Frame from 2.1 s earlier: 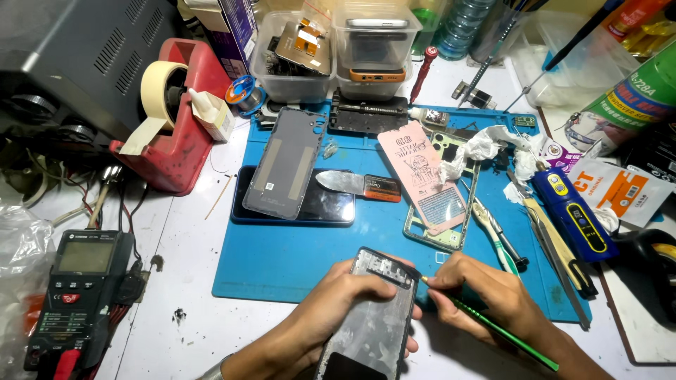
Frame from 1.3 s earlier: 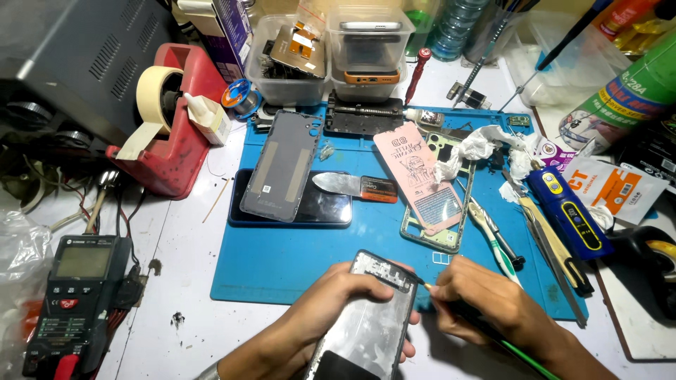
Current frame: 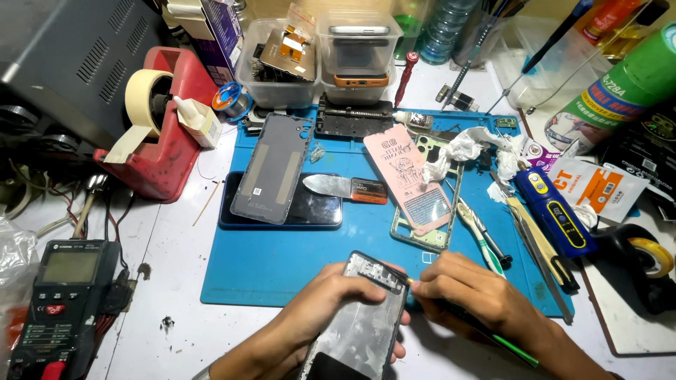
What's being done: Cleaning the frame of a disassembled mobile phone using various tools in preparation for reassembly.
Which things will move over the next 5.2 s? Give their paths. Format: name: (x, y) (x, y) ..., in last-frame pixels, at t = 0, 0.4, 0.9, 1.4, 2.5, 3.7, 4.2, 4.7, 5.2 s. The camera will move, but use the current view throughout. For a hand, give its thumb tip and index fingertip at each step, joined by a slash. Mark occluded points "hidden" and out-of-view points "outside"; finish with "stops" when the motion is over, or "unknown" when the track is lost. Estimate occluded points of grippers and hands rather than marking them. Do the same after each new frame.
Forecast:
green-handled craft knife: (463, 316) (447, 314) (457, 324) (460, 320) (462, 310) (465, 312) (459, 312) (456, 317) (469, 328)
left hand: (384, 296)/(405, 279) (387, 301)/(401, 294) (386, 300)/(403, 287) (386, 300)/(406, 284) (378, 274)/(391, 252) (382, 282)/(396, 263) (387, 285)/(401, 263) (381, 291)/(399, 267) (385, 296)/(403, 272)
right hand: (418, 301)/(416, 292) (408, 301)/(398, 285) (405, 304)/(408, 297) (410, 300)/(410, 295) (423, 292)/(424, 286) (421, 295)/(422, 292) (417, 298)/(418, 293) (414, 303)/(417, 300) (422, 307)/(435, 308)

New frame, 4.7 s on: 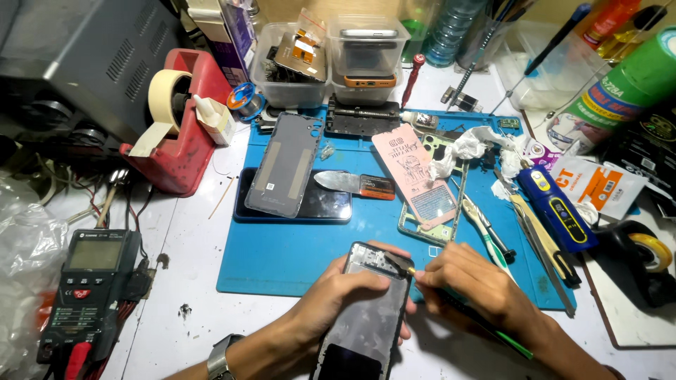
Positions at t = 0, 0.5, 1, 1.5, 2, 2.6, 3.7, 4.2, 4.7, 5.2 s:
disassembled phone frame: (365, 316) (369, 318) (366, 324) (369, 323) (368, 324) (368, 324) (387, 338) (391, 344) (363, 316) (350, 305)
green-handled craft knife: (463, 306) (470, 298) (441, 305) (455, 305) (470, 313) (472, 321) (502, 308) (513, 311) (568, 275) (535, 233)
left hand: (391, 280)/(406, 260) (394, 285)/(411, 265) (396, 294)/(409, 281) (395, 293)/(412, 276) (396, 295)/(410, 280) (396, 293)/(413, 278) (413, 319)/(417, 313) (414, 330)/(425, 319) (388, 285)/(392, 281) (335, 223)/(389, 264)
right hand: (422, 293)/(425, 290) (429, 297)/(442, 298) (412, 296)/(415, 290) (411, 296)/(416, 286) (415, 296)/(433, 298) (415, 294)/(437, 301) (402, 285)/(413, 287) (396, 290)/(422, 293) (450, 260)/(444, 237) (546, 254)/(495, 218)

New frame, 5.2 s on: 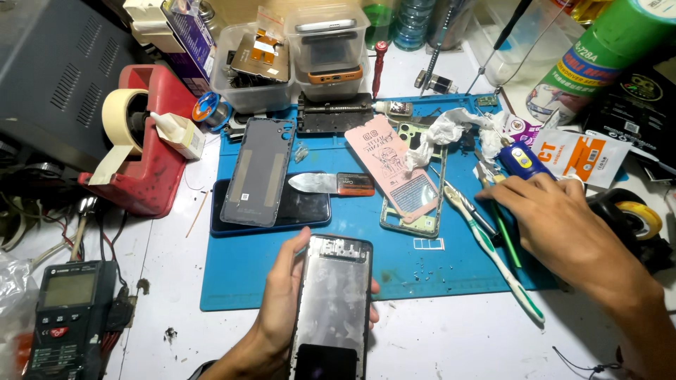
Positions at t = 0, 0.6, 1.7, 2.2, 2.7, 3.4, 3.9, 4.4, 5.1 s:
disassembled phone frame: (333, 310) (328, 309) (330, 316) (332, 317) (326, 311) (316, 307) stops
green-handled craft knife: (501, 222) (464, 230) (464, 230) (464, 230) (464, 230) (464, 230) (464, 230) (464, 230) (508, 199)
white and green toothbrush: (491, 251) (492, 249) (403, 236) (389, 258) (406, 245) (432, 237) (477, 188) (489, 213) (465, 228)
left hand: (309, 228)/(369, 263) (306, 228)/(364, 260) (290, 222)/(369, 266) (292, 224)/(373, 273) (293, 218)/(367, 286) (282, 209)/(354, 273) (290, 211)/(355, 278) (294, 224)/(353, 261) (298, 226)/(354, 260)
right hand: (534, 231)/(479, 200) (483, 265)/(496, 237) (412, 254)/(379, 224) (403, 272)/(371, 243) (422, 263)/(394, 234) (446, 250)/(417, 224) (498, 203)/(486, 172) (495, 220)/(498, 209) (530, 188)/(519, 179)

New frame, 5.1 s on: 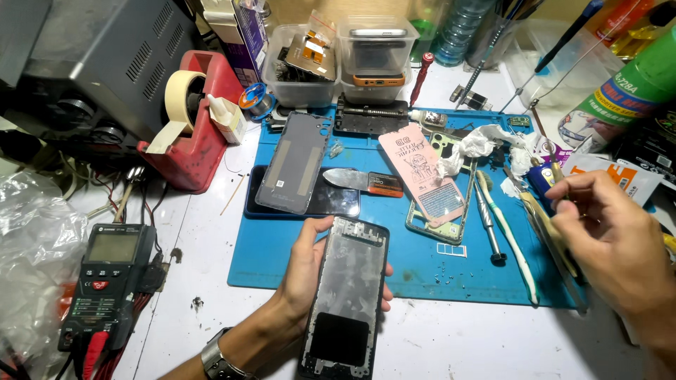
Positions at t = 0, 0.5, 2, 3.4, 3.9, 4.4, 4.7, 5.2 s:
disassembled phone frame: (345, 299) (355, 303) (353, 309) (368, 320) (364, 333) (370, 326) (368, 327) (360, 338)
green-handled craft knife: (563, 201) (501, 276) (444, 295) (462, 313) (479, 299) (462, 314) (457, 312) (478, 300)
left hand: (333, 217)/(383, 256) (347, 228)/(404, 240) (360, 226)/(411, 256) (370, 233)/(428, 281) (376, 238)/(398, 264) (376, 235)/(432, 290) (374, 237)/(410, 291) (378, 243)/(377, 245)
right hand: (562, 207)/(552, 198) (478, 264)/(458, 274) (429, 296)/(410, 278) (434, 305)/(424, 291) (442, 295)/(436, 290) (430, 306)/(423, 294) (427, 297)/(417, 294) (447, 304)/(440, 301)

